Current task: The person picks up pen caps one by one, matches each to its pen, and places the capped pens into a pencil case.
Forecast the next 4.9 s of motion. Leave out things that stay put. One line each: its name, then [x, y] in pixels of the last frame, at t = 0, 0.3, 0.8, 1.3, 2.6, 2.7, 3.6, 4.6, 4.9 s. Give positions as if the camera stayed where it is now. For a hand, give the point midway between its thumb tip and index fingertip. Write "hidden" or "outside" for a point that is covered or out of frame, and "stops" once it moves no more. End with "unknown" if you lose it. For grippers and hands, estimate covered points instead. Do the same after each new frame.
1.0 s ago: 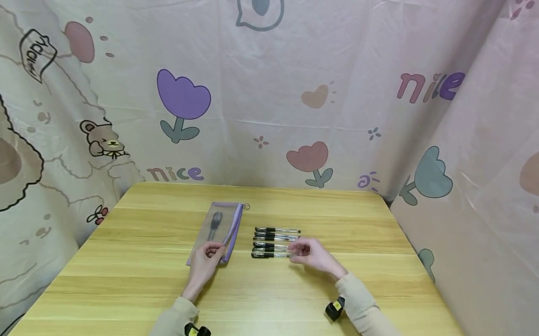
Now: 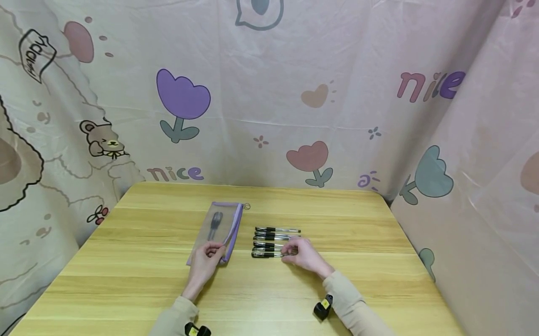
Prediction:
clear pen with black cap: [276, 255] [276, 255] [276, 255] [276, 256] [276, 245] [276, 244] [265, 231] [255, 228] [247, 228]
right hand: [276, 261] [274, 260] [272, 261] [273, 260] [274, 249] [274, 248] [259, 238] [247, 232] [239, 234]

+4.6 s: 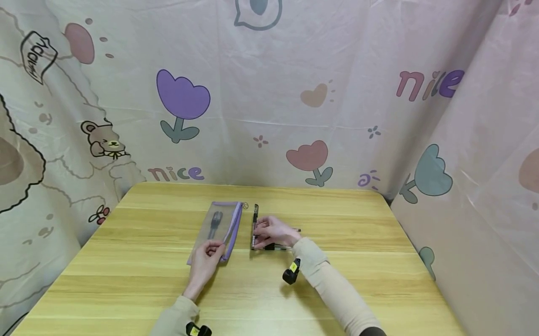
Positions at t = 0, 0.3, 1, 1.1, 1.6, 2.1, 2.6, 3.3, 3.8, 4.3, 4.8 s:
clear pen with black cap: [254, 227] [247, 227] [232, 229] [230, 229] hidden hidden hidden hidden hidden hidden hidden
right hand: [247, 231] [239, 233] [220, 236] [219, 236] [226, 232] [248, 241] [274, 252] stops

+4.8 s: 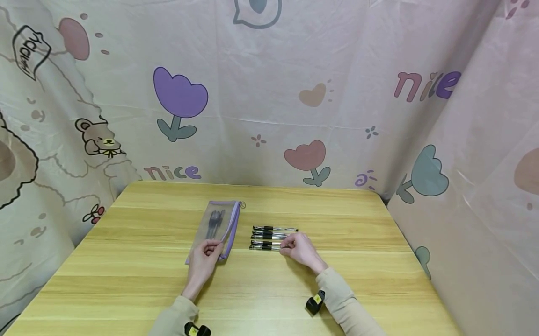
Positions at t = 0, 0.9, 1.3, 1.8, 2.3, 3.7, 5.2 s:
clear pen with black cap: [274, 248] [273, 244] [271, 239] [267, 233] [264, 229] [245, 230] hidden
right hand: [275, 254] [274, 251] [271, 246] [266, 241] [261, 241] [235, 237] [228, 235]

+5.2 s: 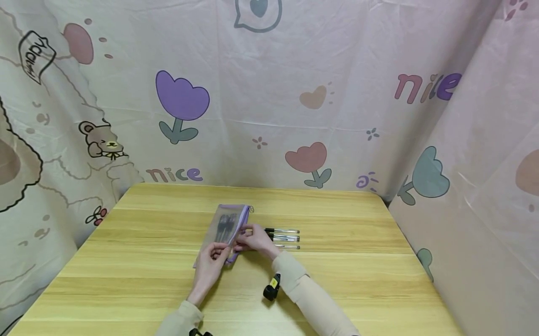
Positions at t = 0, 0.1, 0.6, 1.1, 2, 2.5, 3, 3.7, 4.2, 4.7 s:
right hand: [229, 236] [234, 237] [266, 251] [276, 252] [278, 249] stops

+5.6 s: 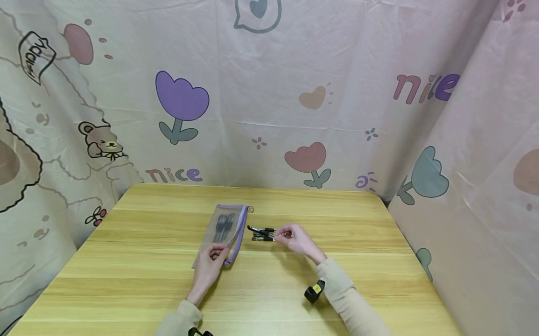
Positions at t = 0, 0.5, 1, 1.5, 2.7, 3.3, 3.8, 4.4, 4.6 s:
clear pen with black cap: [271, 235] [268, 231] [262, 232] [251, 235] [236, 232] hidden hidden hidden hidden
right hand: [269, 240] [263, 237] [255, 236] [244, 236] [223, 239] [229, 237] [264, 242] [277, 244] [275, 243]

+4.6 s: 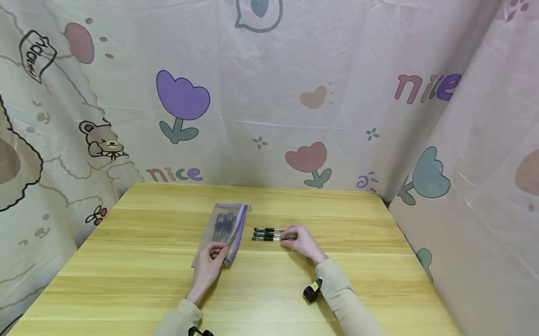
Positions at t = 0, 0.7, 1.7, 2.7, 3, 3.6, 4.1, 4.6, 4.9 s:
right hand: [275, 243] [274, 242] [272, 242] [272, 242] [273, 242] [272, 242] [268, 241] [263, 239] [260, 238]

